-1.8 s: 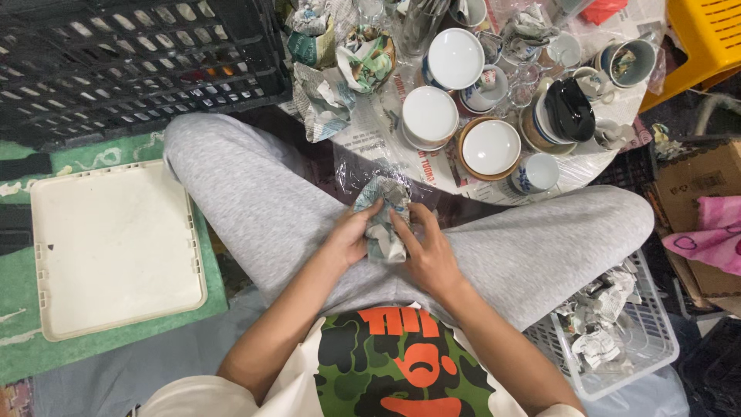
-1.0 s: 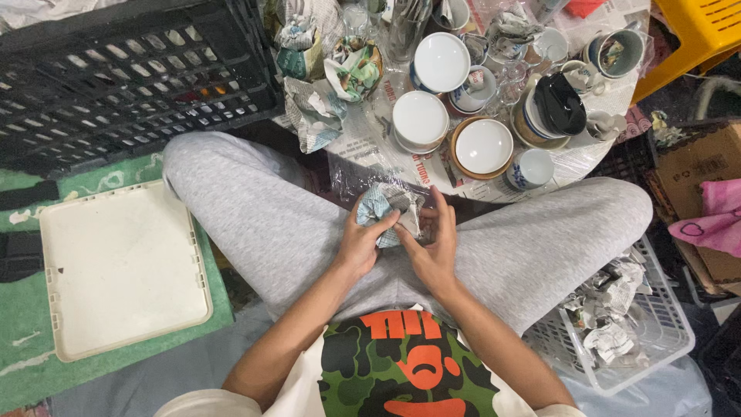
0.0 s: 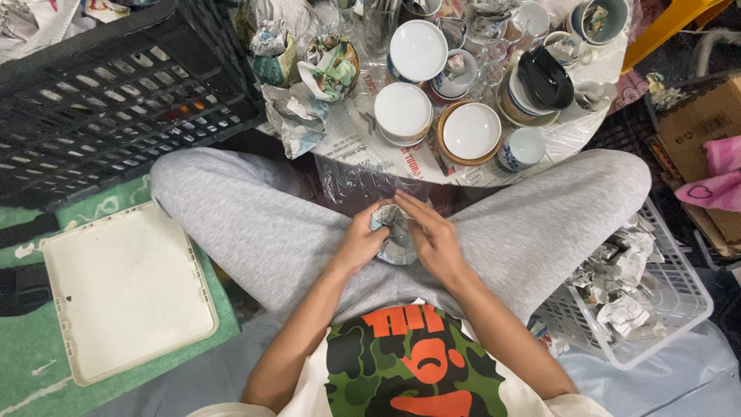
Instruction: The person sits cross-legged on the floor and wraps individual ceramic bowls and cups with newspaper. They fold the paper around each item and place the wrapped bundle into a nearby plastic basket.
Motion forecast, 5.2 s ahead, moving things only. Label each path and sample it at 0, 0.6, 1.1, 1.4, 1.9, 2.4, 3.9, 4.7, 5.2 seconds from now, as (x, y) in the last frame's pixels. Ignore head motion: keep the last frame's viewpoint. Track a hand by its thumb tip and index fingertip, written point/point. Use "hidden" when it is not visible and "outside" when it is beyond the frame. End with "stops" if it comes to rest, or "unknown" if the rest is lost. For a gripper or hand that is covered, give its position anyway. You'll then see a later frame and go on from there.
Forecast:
bowl wrapped in blue-printed newspaper: (395, 232) (397, 237) (391, 221) (384, 222) (397, 237) (390, 223) (389, 231) (386, 237) (371, 197)
left hand: (389, 231)/(397, 204) (397, 236)/(414, 210) (350, 185)/(376, 202) (345, 179)/(351, 212) (348, 195)/(379, 221) (358, 183)/(366, 211) (374, 202)/(370, 210) (373, 198)/(370, 228) (362, 181)/(352, 147)
right hand: (411, 224)/(398, 197) (394, 285)/(413, 252) (416, 197)/(417, 217) (426, 192)/(409, 195) (419, 215)/(437, 235) (422, 190)/(404, 203) (438, 216)/(425, 212) (392, 229)/(419, 237) (394, 168)/(411, 196)

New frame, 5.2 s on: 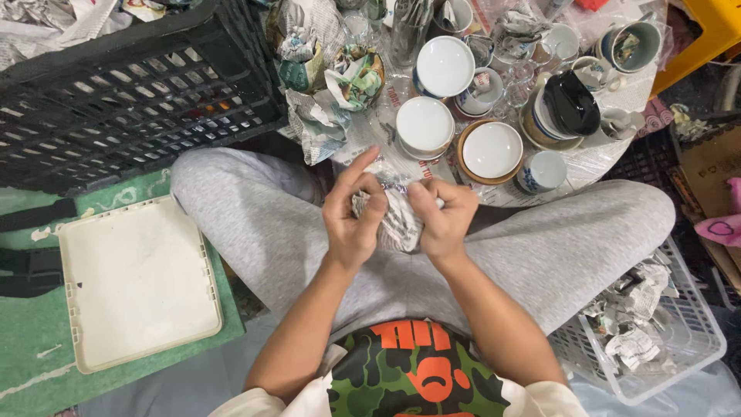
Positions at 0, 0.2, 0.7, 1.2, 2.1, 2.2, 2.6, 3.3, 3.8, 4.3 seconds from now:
bowl wrapped in blue-printed newspaper: (394, 214) (389, 212) (373, 83) (355, 24) (362, 41) stops
newspaper sheet with blue headline: (633, 346) (633, 346) (633, 346) (633, 346) (633, 346) (633, 346) (633, 346) (633, 346) (652, 374) (708, 381)
left hand: (384, 198)/(376, 164) (400, 199)/(374, 203) (388, 78)/(368, 84) (372, 73)/(351, 42) (383, 109)/(374, 81) (416, 162)/(416, 160) (513, 281)/(536, 243) (632, 346)/(670, 331) (628, 344)/(661, 330) (628, 342)/(659, 329)
right hand: (415, 186)/(430, 214) (405, 178)/(424, 206) (403, 53)/(386, 60) (369, 29)/(365, 27) (441, 185)/(442, 174) (471, 207)/(473, 196) (529, 276)/(544, 254) (564, 346)/(591, 347) (604, 358)/(628, 361) (715, 401)/outside

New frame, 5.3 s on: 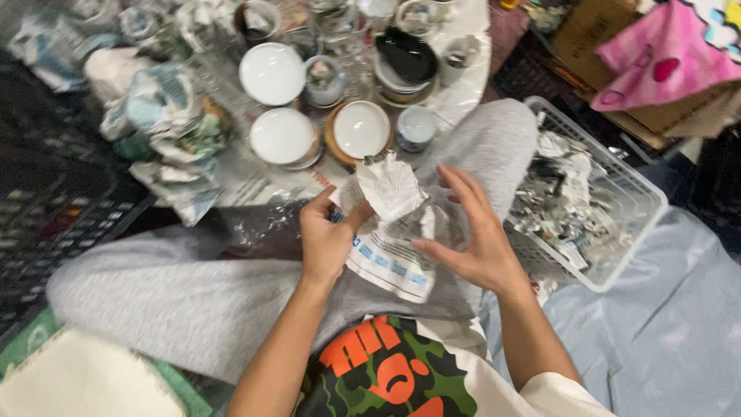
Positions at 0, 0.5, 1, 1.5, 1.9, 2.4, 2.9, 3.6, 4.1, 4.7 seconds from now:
newspaper sheet with blue headline: (388, 229) (360, 224) (324, 260) (279, 270) (269, 268) (259, 274) (242, 283) (298, 281) (309, 296) (315, 294)
small white ceramic saucer: (281, 136) (281, 136) (281, 136) (281, 136) (281, 136) (275, 149) (284, 174) (306, 274) (304, 274) hidden
left hand: (371, 205)/(365, 192) (296, 231)/(296, 235) (296, 283)/(285, 268) (248, 285)/(237, 240) (229, 290)/(228, 241) (226, 297)/(226, 247) (215, 301)/(143, 242) (213, 273)/(253, 259) (272, 292)/(269, 246) (280, 292)/(285, 257)
right hand: (421, 247)/(443, 174) (378, 195)/(372, 196) (321, 223)/(319, 209) (268, 195)/(269, 166) (272, 170)/(271, 159) (277, 165)/(279, 162) (303, 195)/(303, 189) (312, 265)/(311, 244) (310, 264)/(306, 249) (296, 212)/(291, 200)

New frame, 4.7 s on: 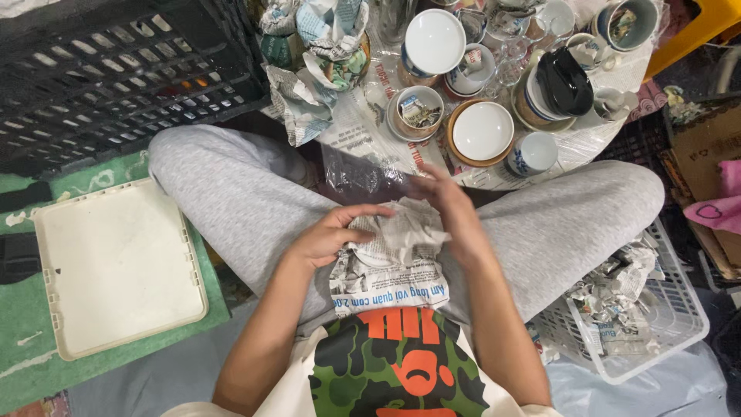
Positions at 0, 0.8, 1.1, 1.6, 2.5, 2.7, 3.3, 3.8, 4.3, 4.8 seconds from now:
newspaper sheet with blue headline: (388, 257) (368, 253) (365, 252) (356, 278) (363, 255) (369, 265) (365, 261) (372, 237) (374, 234) (374, 227)
left hand: (373, 241)/(390, 213) (369, 221)/(373, 209) (369, 220)/(368, 194) (367, 244)/(381, 223) (371, 234)/(374, 214) (378, 251)/(377, 223) (374, 236)/(388, 210) (378, 226)/(385, 201) (380, 216)/(383, 199) (375, 210)/(378, 196)
right hand: (437, 179)/(421, 164) (397, 232)/(381, 208) (383, 239)/(375, 215) (403, 275)/(379, 254) (385, 237)/(388, 222) (383, 245)/(383, 230) (392, 272)/(385, 256) (389, 235)/(403, 207) (391, 225)/(399, 199) (376, 258)/(377, 241)

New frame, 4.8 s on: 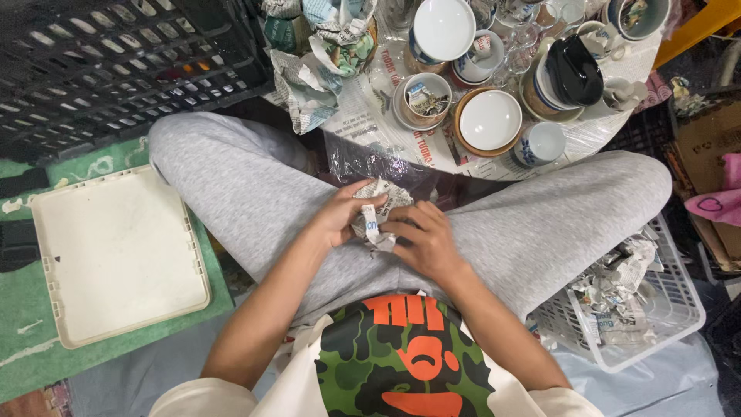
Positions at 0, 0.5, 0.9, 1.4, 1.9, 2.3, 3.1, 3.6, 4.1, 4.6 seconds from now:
newspaper sheet with blue headline: (380, 213) (387, 204) (389, 200) (392, 205) (389, 178) (374, 135) (358, 57) outside outside outside
left hand: (382, 195)/(384, 182) (389, 191)/(395, 173) (387, 194)/(391, 171) (382, 188)/(401, 192) (374, 150)/(378, 167) (354, 104)/(365, 111) (310, 19)/(337, 47) outside outside outside
right hand: (382, 245)/(384, 227) (387, 226)/(390, 215) (388, 223)/(392, 207) (391, 230)/(403, 214) (398, 174)/(413, 189) (377, 119)/(394, 138) (374, 50)/(379, 45) outside outside outside

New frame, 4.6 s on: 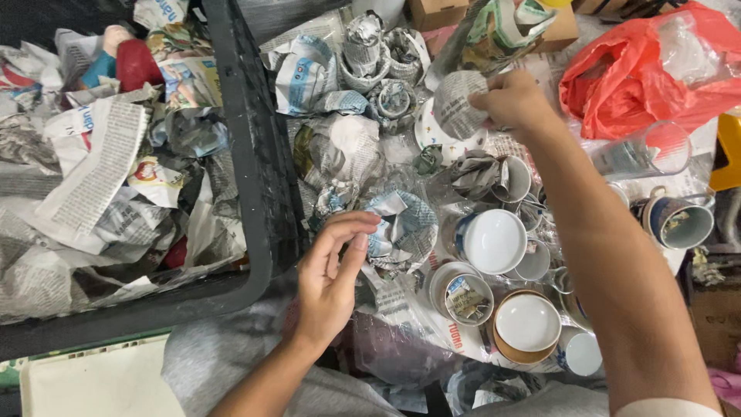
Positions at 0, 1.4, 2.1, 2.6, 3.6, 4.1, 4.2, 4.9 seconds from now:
newspaper sheet with blue headline: (461, 104) (406, 115) (405, 154) (405, 154) (412, 177) (397, 184) (398, 177) (398, 177)
left hand: (365, 241)/(371, 234) (367, 249)/(377, 241) (351, 241)/(358, 229) (364, 248)/(367, 234) (402, 266)/(391, 233) (400, 263)/(389, 231) (399, 262)/(387, 230) (393, 262)/(385, 239)
right hand: (468, 95)/(478, 98) (409, 103)/(419, 86) (408, 128)/(419, 101) (409, 155)/(421, 142) (435, 155)/(398, 153) (404, 168)/(378, 170) (400, 165)/(380, 150) (434, 144)/(439, 121)

